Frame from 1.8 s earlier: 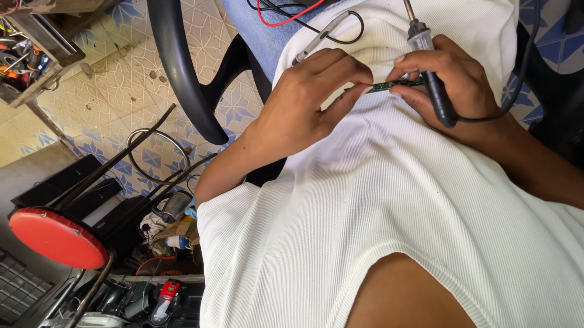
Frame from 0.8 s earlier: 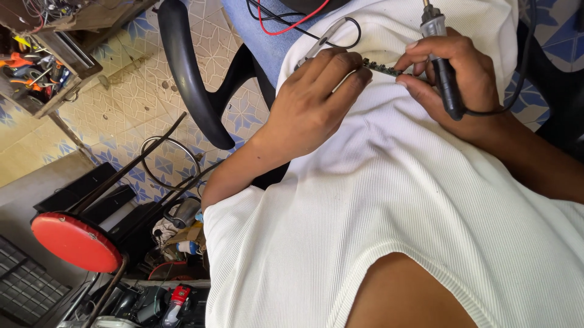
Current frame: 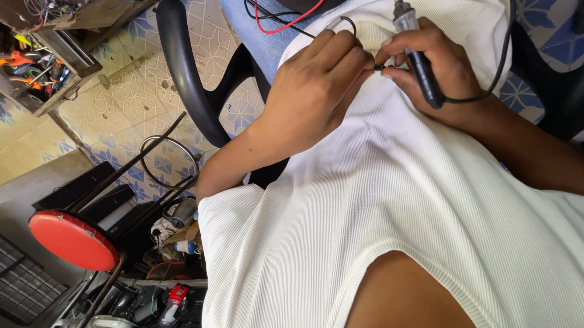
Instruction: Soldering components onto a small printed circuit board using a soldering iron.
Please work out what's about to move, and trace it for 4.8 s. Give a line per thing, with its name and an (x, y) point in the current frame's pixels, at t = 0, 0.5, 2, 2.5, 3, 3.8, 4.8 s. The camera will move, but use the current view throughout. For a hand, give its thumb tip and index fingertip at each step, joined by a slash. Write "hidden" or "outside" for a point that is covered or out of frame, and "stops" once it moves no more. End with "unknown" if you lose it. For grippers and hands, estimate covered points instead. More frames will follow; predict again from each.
soldering iron with black and grey handle: (407, 26) (404, 47) (428, 46) (402, 63) (412, 55) (401, 56) (449, 17)
narrow green circuit board: (379, 67) (373, 88) (364, 93) (354, 95) (364, 92) (359, 104) (393, 42)
small component with wire leads: hidden hidden hidden hidden (342, 85) (328, 74) hidden
left hand: (370, 69)/(360, 71) (355, 82)/(357, 89) (346, 91)/(337, 97) (344, 90)/(336, 96) (339, 79)/(333, 87) (322, 66)/(320, 70) (391, 65)/(393, 56)
right hand: (381, 71)/(394, 43) (387, 89)/(391, 67) (398, 84)/(408, 64) (389, 75)/(377, 77) (397, 57)/(384, 66) (379, 88)/(379, 74) (399, 70)/(430, 38)

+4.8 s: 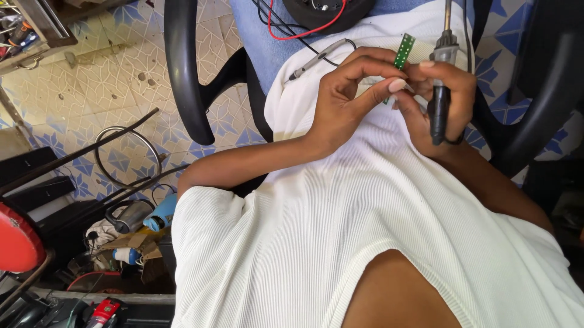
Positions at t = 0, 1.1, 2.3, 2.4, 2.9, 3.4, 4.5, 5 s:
soldering iron with black and grey handle: (444, 56) (520, 49) (419, 77) (420, 81) (414, 101) (416, 104) (425, 113) (547, 121)
narrow green circuit board: (399, 67) (400, 86) (363, 102) (361, 103) (365, 104) (365, 101) (372, 98) (376, 107)
small component with wire leads: hidden (451, 79) hidden hidden (384, 111) (382, 108) (390, 114) (389, 120)
left hand: (397, 84)/(400, 77) (395, 95)/(383, 80) (389, 99)/(375, 113) (390, 100)/(372, 113) (393, 124)/(367, 105) (387, 114)/(369, 107) (392, 124)/(380, 98) (392, 132)/(371, 108)
right hand: (397, 93)/(428, 70) (451, 79)/(491, 66) (397, 101)/(398, 95) (394, 98)/(399, 96) (390, 108)/(391, 114) (391, 105)/(392, 115) (396, 117)/(401, 122) (532, 139)/(543, 130)

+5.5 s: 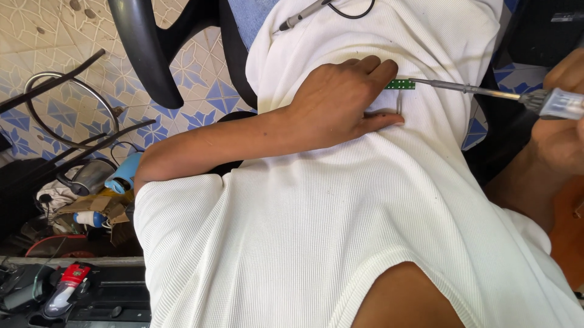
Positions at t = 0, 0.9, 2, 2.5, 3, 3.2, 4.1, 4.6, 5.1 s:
soldering iron with black and grey handle: (561, 105) (531, 137) (525, 138) (529, 137) (532, 136) (529, 135) (524, 137) (534, 138) (492, 114)
right hand: outside/(564, 117) (541, 165)/(541, 155) (533, 166)/(536, 155) (537, 165)/(539, 154) (541, 164)/(543, 154) (538, 165)/(539, 153) (535, 167)/(536, 154) (543, 167)/(542, 157) unknown

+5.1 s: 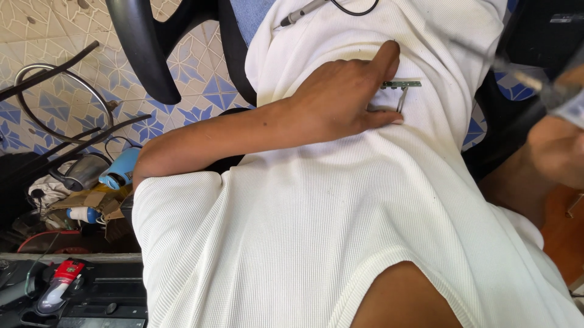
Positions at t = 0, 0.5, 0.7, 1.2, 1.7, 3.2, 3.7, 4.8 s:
soldering iron with black and grey handle: (493, 114) (448, 87) (439, 97) (436, 95) (472, 84) outside outside outside
narrow green circuit board: (391, 84) (382, 80) (380, 76) (384, 68) (397, 67) (399, 68) (406, 73) (419, 56)
small component with wire leads: (401, 99) (397, 91) (393, 89) (391, 80) (400, 77) (502, 53) (465, 54) (455, 44)
left hand: (399, 122)/(386, 78) (402, 114)/(380, 77) (400, 111)/(377, 78) (402, 108)/(376, 75) (416, 107)/(386, 80) (420, 77)/(408, 77) (419, 86)/(402, 90) (408, 63)/(434, 55)

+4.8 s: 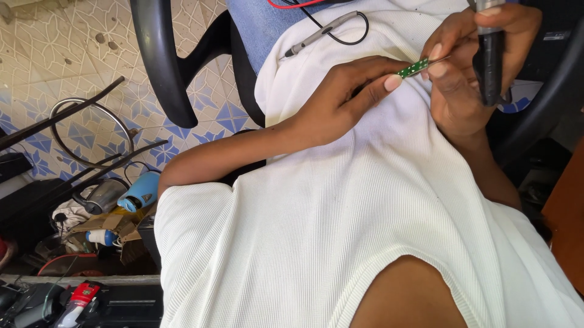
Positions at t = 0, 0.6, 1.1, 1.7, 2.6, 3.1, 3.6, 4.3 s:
soldering iron with black and grey handle: (489, 9) (496, 14) (487, 13) (499, 14) outside (446, 46) (416, 63) (497, 64)
narrow green circuit board: (405, 73) (409, 88) (399, 78) (392, 80) (364, 71) (387, 91) (377, 101) (376, 106)
small component with wire leads: (436, 61) (431, 63) (429, 60) (425, 57) (386, 28) (385, 47) (385, 65) (383, 70)
left hand: (396, 78)/(419, 71) (402, 96)/(423, 98) (399, 90)/(419, 83) (398, 84)/(416, 37) (368, 44)/(390, 21) (390, 68)/(403, 53) (377, 64)/(392, 58) (379, 69)/(380, 75)
right hand: (433, 61)/(483, 21) (439, 58)/(489, 17) (428, 61)/(478, 21) (422, 59)/(467, 33) (395, 23)/outside (423, 64)/(417, 54) (397, 75)/(391, 69) (477, 97)/(505, 60)

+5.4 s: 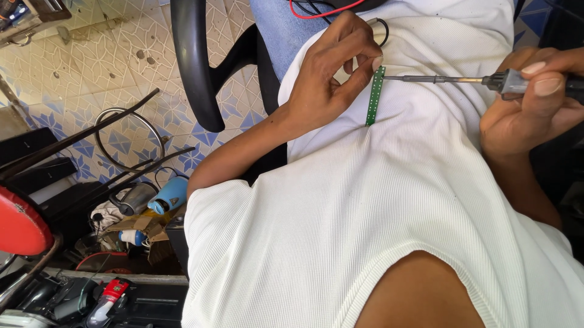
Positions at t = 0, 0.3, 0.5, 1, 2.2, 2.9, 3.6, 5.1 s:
soldering iron with black and grey handle: (514, 84) (510, 91) (510, 96) (491, 114) (488, 114) (496, 116) (475, 128) (437, 31)
small component with wire leads: (380, 63) (379, 64) (379, 62) (378, 62) hidden hidden hidden (397, 71)
left hand: (374, 58)/(378, 66) (366, 61)/(377, 67) (367, 60)/(376, 67) (361, 62)/(373, 66) (366, 57)/(372, 64) (366, 57)/(370, 63) (367, 56)/(370, 63) (387, 71)/(386, 77)
right hand: (551, 75)/(534, 76) (542, 86)/(531, 82) (540, 94)/(533, 85) (516, 121)/(516, 106) (512, 118)/(507, 108) (523, 120)/(517, 110) (496, 137)/(493, 123) (398, 55)/(417, 26)

